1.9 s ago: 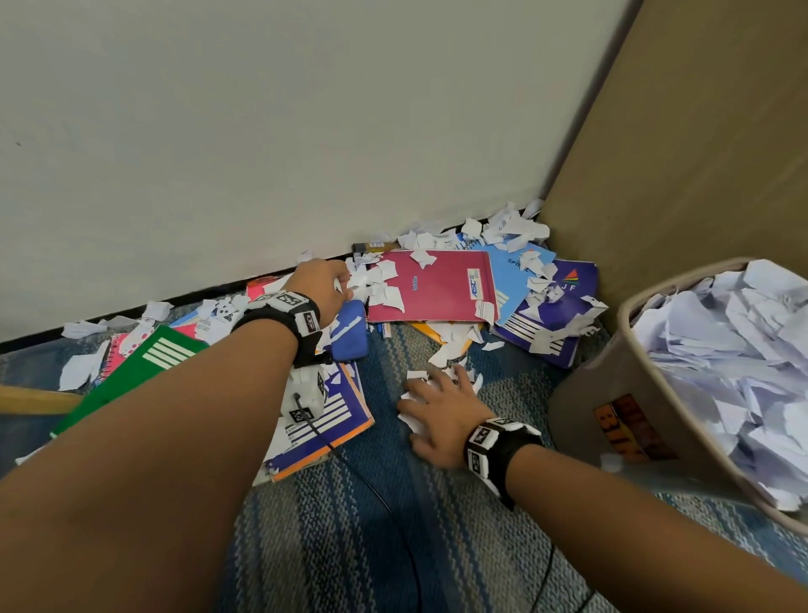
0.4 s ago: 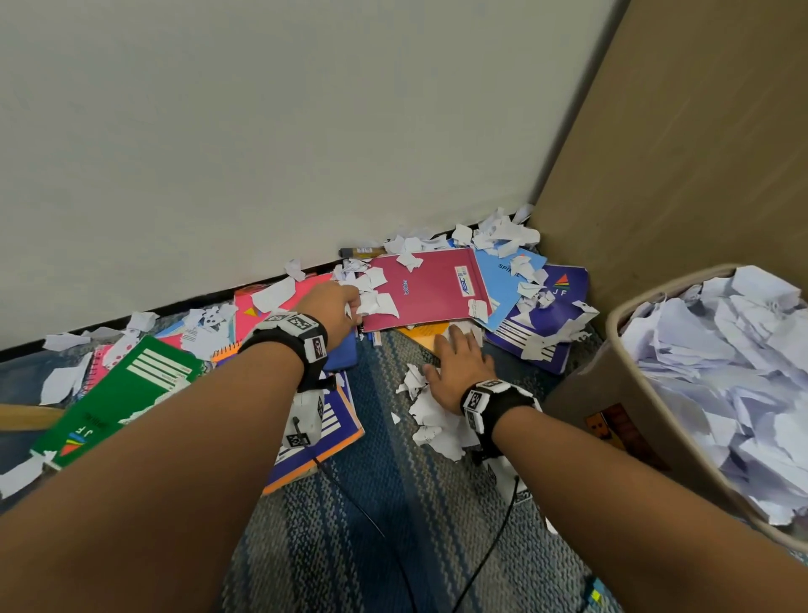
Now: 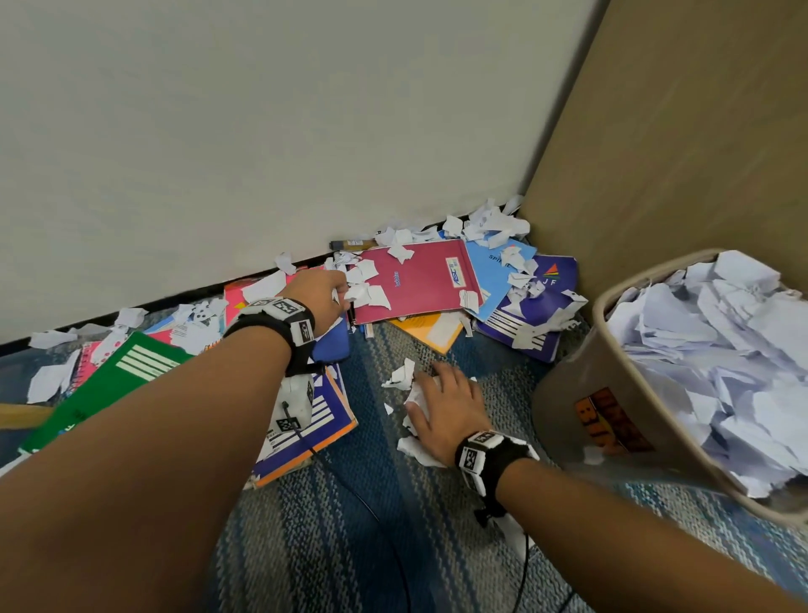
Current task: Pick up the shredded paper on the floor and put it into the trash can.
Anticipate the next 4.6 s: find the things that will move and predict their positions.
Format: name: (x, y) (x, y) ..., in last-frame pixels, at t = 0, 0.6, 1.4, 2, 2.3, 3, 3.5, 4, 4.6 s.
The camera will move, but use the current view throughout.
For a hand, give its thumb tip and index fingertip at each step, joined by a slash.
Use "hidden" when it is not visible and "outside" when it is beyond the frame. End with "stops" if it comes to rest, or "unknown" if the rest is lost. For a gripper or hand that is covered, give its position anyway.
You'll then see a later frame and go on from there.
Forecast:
handful of torn white paper: (417, 407) (428, 417) (399, 406) (381, 396) (386, 406) (408, 288) (783, 287) (799, 312) outside
small bunch of white paper scraps: (337, 294) (328, 290) (327, 306) (322, 313) (317, 308) (350, 233) (659, 238) (728, 331) (777, 319)
left hand: (344, 303)/(340, 299) (335, 298)/(330, 293) (337, 309)/(331, 307) (330, 315)/(324, 313) (323, 312)/(321, 311) (365, 239)/(355, 240) (663, 248)/(661, 248) (714, 373)/(717, 362) (767, 327)/(802, 304)
right hand: (412, 400)/(421, 368) (438, 381)/(453, 352) (380, 455)/(393, 362) (374, 421)/(371, 371) (396, 406)/(382, 385) (442, 284)/(425, 271) (770, 290)/(748, 290) (765, 347)/(742, 338) outside/(797, 277)

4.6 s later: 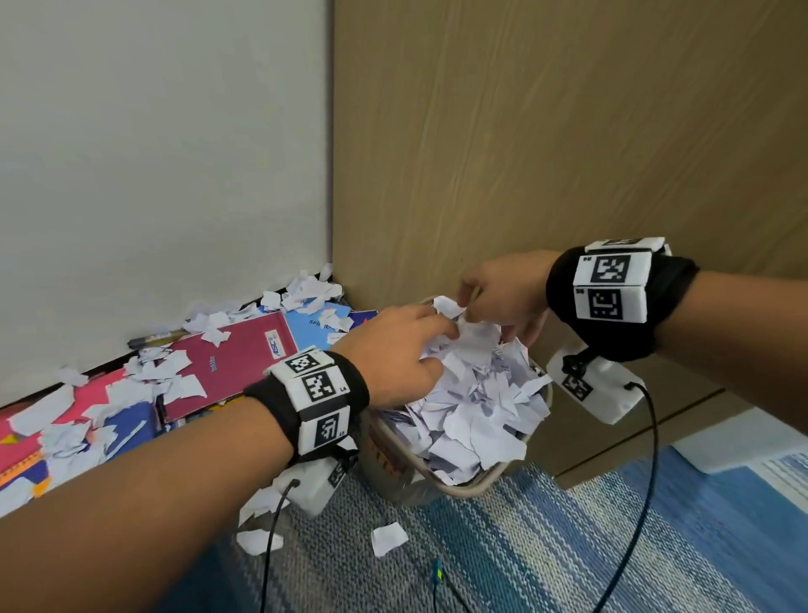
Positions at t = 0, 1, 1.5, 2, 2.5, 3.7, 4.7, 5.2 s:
small bunch of white paper scraps: (439, 348) (419, 359) hidden hidden hidden hidden hidden hidden
few white paper scraps: (259, 512) (259, 512) (259, 512) (268, 504) (255, 511) (224, 524) (210, 511) (210, 503)
squarish white paper scrap: (389, 538) (389, 538) (389, 538) (389, 538) (389, 538) (389, 538) (389, 538) (274, 548)
left hand: (436, 354)/(461, 331) (383, 301)/(425, 275) (290, 322)/(302, 328) (264, 545)/(278, 473) (232, 518)/(260, 504) (214, 520)/(231, 506) (202, 512)/(206, 507) (206, 504)/(206, 499)
right hand: (469, 312)/(464, 312) (470, 276)/(475, 283) (314, 346)/(320, 347) (334, 553)/(339, 516) (342, 527)/(333, 508) (258, 502)/(238, 501) (291, 488)/(287, 489) (278, 533)/(261, 518)

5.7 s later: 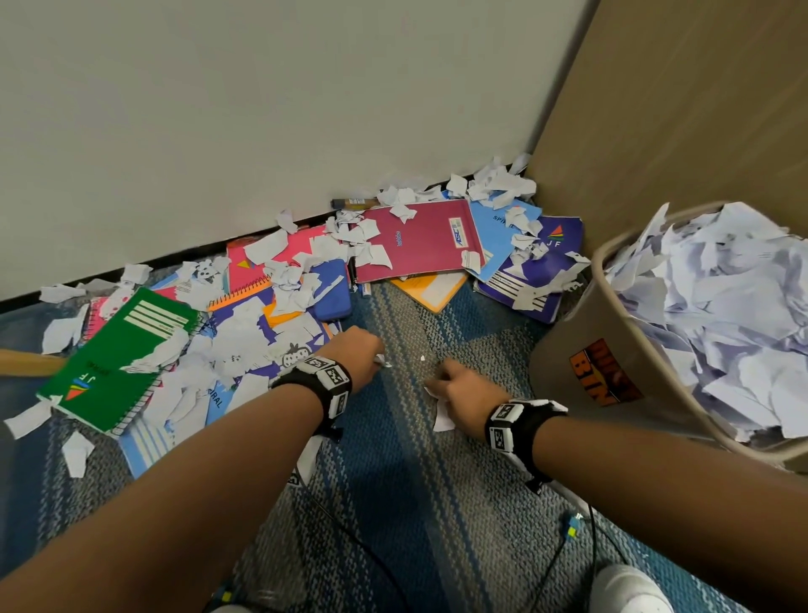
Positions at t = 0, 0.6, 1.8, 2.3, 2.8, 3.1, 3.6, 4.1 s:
few white paper scraps: (381, 361) (379, 357) (538, 103) hidden hidden hidden hidden hidden
squarish white paper scrap: (442, 415) (423, 366) (636, 248) hidden hidden hidden hidden hidden
left hand: (376, 361)/(373, 358) (372, 356)/(372, 354) (563, 111)/(557, 105) (685, 319)/(678, 316) (704, 324)/(691, 310) (792, 280)/(796, 253) (795, 200)/(763, 193) (381, 79)/(374, 90)
right hand: (449, 400)/(430, 385) (441, 351)/(430, 354) (645, 199)/(701, 195) (744, 338)/(747, 333) (760, 310)/(737, 287) outside/(802, 274) (783, 187)/(784, 186) (474, 16)/(516, 20)

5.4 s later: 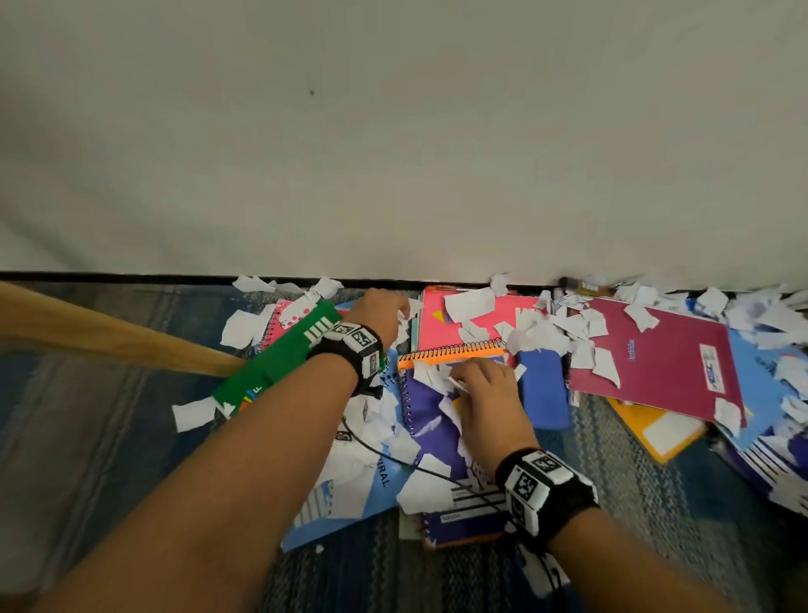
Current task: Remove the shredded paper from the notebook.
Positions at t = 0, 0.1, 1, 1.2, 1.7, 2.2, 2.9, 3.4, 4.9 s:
bunch of torn white paper pieces: (360, 442) (360, 442) (360, 442) (360, 442) (372, 425) (362, 405) (365, 408) (320, 375) (192, 428)
paper scraps with strawberry drawing: (452, 398) (457, 400) (452, 426) (458, 427) (447, 431) (446, 431) (445, 428) (445, 432) (446, 438)
left hand: (386, 316)/(406, 311) (388, 313)/(405, 314) (397, 313)/(402, 307) (383, 327)/(403, 324) (390, 466)/(381, 409) (361, 390)/(351, 386) (365, 395)/(361, 393) (307, 382)/(326, 377) (180, 447)/(193, 423)
right hand: (465, 402)/(451, 380) (477, 398)/(456, 378) (481, 432)/(452, 407) (479, 416)/(456, 404) (449, 459)/(452, 405) (449, 453)/(451, 406) (442, 455)/(448, 402) (435, 451)/(446, 390) (453, 430)/(451, 411)

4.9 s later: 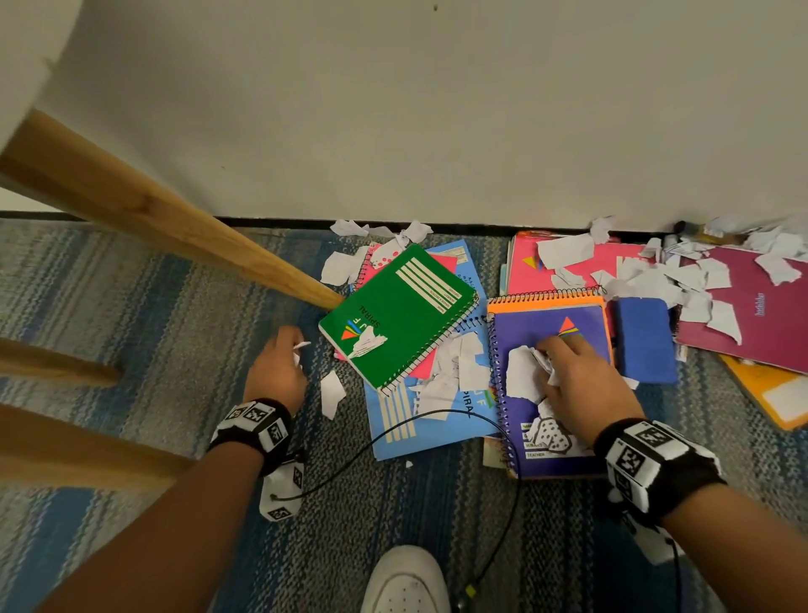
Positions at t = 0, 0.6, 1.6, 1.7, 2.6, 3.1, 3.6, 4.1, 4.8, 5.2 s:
bunch of torn white paper pieces: (299, 351) (335, 372) (461, 367) (461, 364) (466, 366) (453, 365) (445, 333) (443, 413) (367, 412) (347, 400)
paper scraps with strawberry drawing: (537, 375) (535, 379) (537, 382) (537, 382) (536, 381) (538, 382) (582, 349) (607, 349) (580, 375) (564, 387)
left hand: (291, 366)/(300, 347) (333, 371)/(341, 360) (472, 384)/(458, 338) (463, 386)/(452, 348) (453, 396)/(462, 363) (437, 384)/(463, 367) (430, 328)/(464, 319) (449, 415)/(455, 390) (363, 393)/(360, 395) (357, 401)/(343, 387)
right hand: (542, 372)/(540, 354) (540, 377)/(538, 359) (542, 378)/(537, 358) (543, 380)/(538, 359) (541, 379)/(538, 359) (543, 377)/(539, 360) (571, 321)/(569, 323) (597, 322)/(594, 325) (568, 350)/(565, 344) (554, 362)/(554, 357)

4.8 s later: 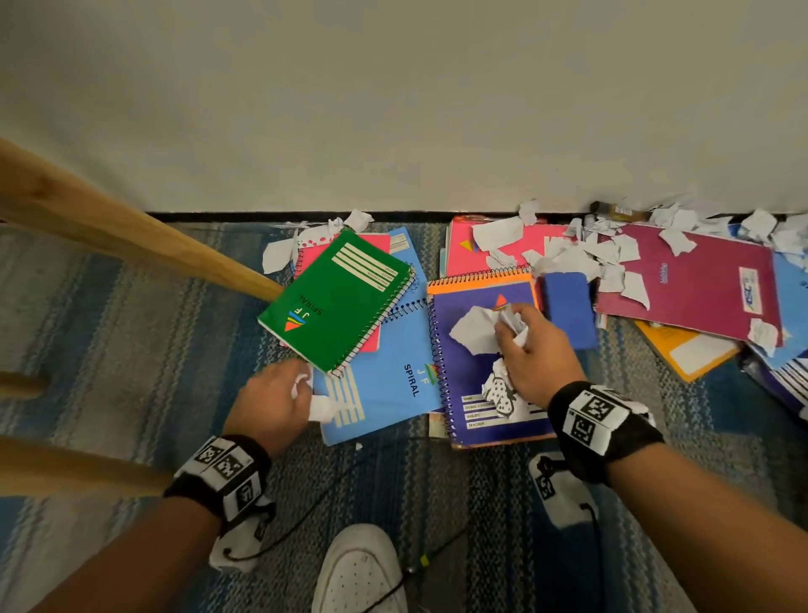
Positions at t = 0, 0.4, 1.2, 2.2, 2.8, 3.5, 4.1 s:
bunch of torn white paper pieces: (312, 398) (295, 390) (481, 111) outside outside outside outside
paper scraps with strawberry drawing: (508, 344) (495, 357) (647, 217) outside outside hidden hidden
left hand: (307, 380)/(306, 383) (304, 390)/(290, 378) (482, 113)/(464, 130) outside outside outside outside
right hand: (500, 323)/(498, 319) (489, 337)/(490, 332) (620, 185)/(620, 175) outside outside outside outside

